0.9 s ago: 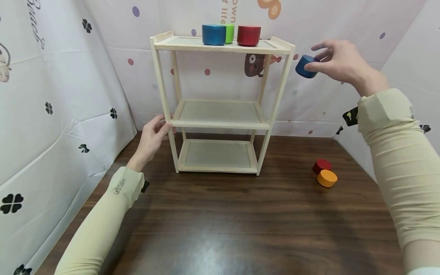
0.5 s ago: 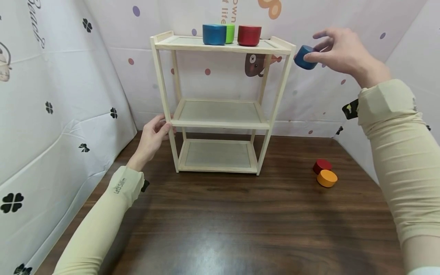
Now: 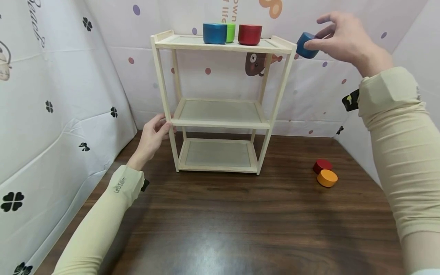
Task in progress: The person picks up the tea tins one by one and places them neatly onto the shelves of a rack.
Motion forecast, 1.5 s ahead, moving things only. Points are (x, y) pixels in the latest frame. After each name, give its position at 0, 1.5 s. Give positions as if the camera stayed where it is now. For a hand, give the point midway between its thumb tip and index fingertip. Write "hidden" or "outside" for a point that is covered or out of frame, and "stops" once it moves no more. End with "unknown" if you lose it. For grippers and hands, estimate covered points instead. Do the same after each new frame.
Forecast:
blue tea tin: (307, 45) (264, 28)
right hand: (315, 29) (269, 18)

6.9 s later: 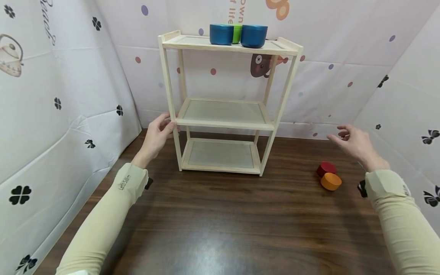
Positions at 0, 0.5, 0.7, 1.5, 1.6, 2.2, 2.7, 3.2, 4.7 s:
red tea tin: (327, 169) (327, 169) (327, 169) (327, 169) (327, 169) (327, 169) (323, 170) (322, 169) (318, 138)
right hand: (336, 131) (336, 140) (334, 142) (328, 154) (328, 155) (329, 164) (329, 170) (328, 167) (321, 135)

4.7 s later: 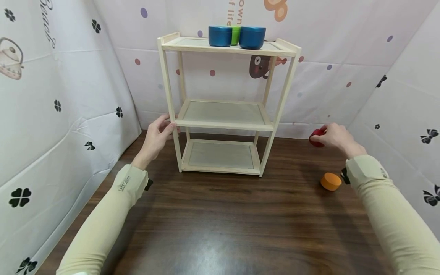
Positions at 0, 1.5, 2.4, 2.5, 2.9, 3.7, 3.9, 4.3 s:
red tea tin: (317, 138) (311, 115) (314, 93) (314, 91) (317, 81) (320, 57) (318, 47) (307, 35)
right hand: (320, 135) (313, 110) (316, 87) (317, 84) (320, 75) (321, 52) (320, 42) (307, 29)

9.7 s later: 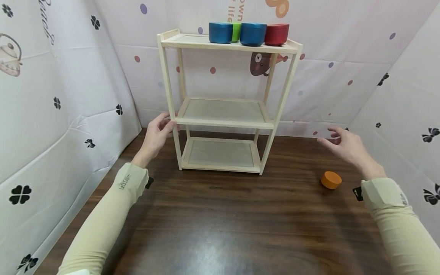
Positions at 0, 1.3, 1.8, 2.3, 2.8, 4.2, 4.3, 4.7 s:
orange tea tin: (331, 180) (331, 180) (331, 180) (330, 180) (328, 180) (318, 153) (316, 150) (316, 139)
right hand: (326, 134) (328, 171) (332, 173) (331, 177) (331, 177) (319, 149) (317, 147) (316, 134)

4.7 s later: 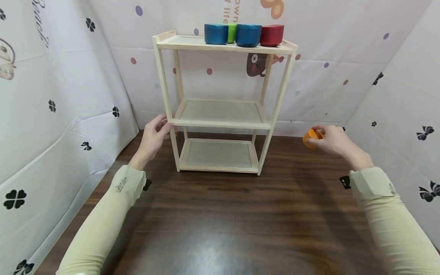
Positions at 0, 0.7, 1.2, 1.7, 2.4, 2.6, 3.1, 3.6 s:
orange tea tin: (312, 138) (308, 117) (309, 105) (308, 89) (307, 65) (307, 56) (307, 36) (292, 28)
right hand: (312, 133) (308, 113) (311, 100) (311, 84) (311, 58) (311, 50) (310, 32) (296, 20)

